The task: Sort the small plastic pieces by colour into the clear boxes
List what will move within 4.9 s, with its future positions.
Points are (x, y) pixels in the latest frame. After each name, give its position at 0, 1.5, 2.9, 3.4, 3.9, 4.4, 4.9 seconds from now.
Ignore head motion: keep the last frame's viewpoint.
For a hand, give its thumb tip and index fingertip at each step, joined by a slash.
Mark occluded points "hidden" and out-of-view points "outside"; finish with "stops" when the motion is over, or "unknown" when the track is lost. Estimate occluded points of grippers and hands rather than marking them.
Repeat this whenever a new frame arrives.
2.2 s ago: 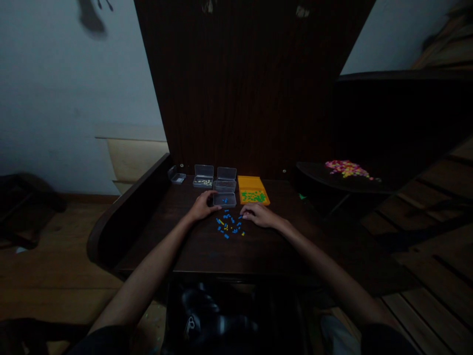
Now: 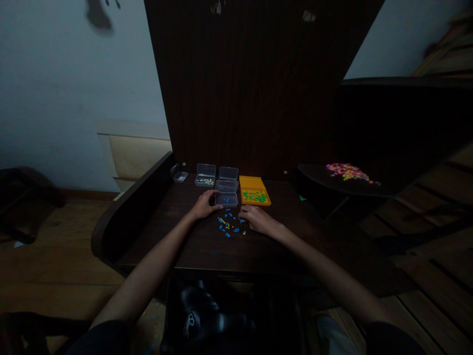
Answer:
right hand: (247, 219)/(239, 221) (243, 212)/(240, 209) (234, 217)/(222, 209) (233, 218)/(224, 213) (239, 217)/(230, 222) (249, 218)/(238, 220) (247, 216)/(238, 219)

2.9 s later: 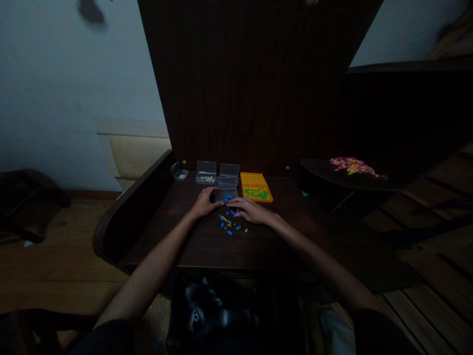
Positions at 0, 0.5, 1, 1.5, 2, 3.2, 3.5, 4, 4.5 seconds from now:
right hand: (236, 214)/(224, 206) (235, 215)/(226, 211) (241, 214)/(231, 219) (250, 215)/(239, 217) (249, 213)/(240, 216) (233, 192)/(226, 193) (244, 209)/(241, 206) (245, 216)/(242, 213) (247, 213)/(246, 217)

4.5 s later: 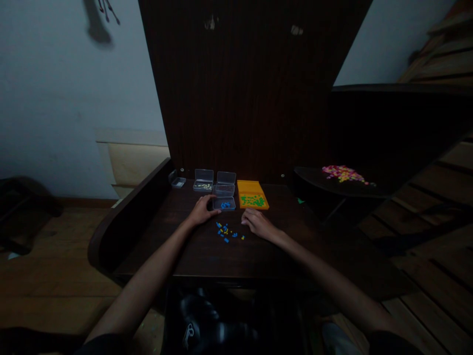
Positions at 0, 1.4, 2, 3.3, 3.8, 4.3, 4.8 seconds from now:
right hand: (244, 221)/(243, 224) (243, 235)/(240, 233) (235, 232)/(235, 232) (240, 231)/(238, 231) (236, 229)/(235, 230) (235, 238)/(233, 236) (235, 235)/(232, 235)

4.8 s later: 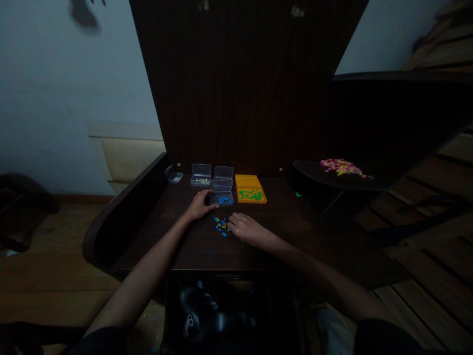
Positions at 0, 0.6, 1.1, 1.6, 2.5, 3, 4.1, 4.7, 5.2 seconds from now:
right hand: (233, 230)/(230, 229) (229, 221)/(228, 222) (226, 198)/(225, 198) (222, 213)/(218, 214) (224, 220)/(221, 221) (226, 222)/(220, 223) (228, 220)/(224, 220) (222, 197)/(221, 198) (221, 194)/(214, 196)

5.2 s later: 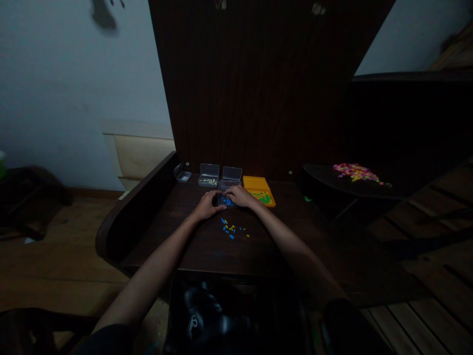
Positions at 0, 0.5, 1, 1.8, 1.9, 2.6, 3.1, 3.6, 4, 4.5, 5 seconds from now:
bunch of small yellow plastic pieces: (231, 229) (231, 229) (231, 229) (229, 225) (232, 225) (234, 224) (241, 221) stops
right hand: (228, 195)/(222, 197) (238, 211)/(235, 211) (238, 232)/(237, 232) (230, 225)/(229, 223) (233, 222)/(232, 221) (232, 223)/(230, 221) (236, 221)/(233, 217) (244, 217)/(238, 218) (237, 238)/(228, 225) (229, 236)/(217, 218) (227, 232)/(222, 232)

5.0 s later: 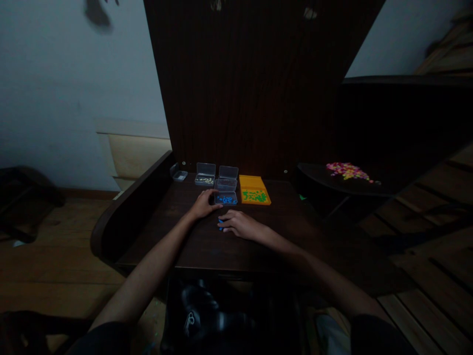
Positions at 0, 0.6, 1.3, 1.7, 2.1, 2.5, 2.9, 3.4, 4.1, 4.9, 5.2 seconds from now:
bunch of small blue plastic pieces: (222, 226) (225, 220) (227, 207) (227, 197) stops
right hand: (223, 230)/(218, 230) (228, 225)/(221, 227) (228, 209)/(222, 209) (230, 197)/(224, 196) (232, 201)/(226, 199) (230, 225)/(227, 223) (230, 223)/(229, 223) (232, 221)/(229, 223) (227, 215)/(225, 218) (217, 210)/(215, 207) (220, 235)/(214, 223)

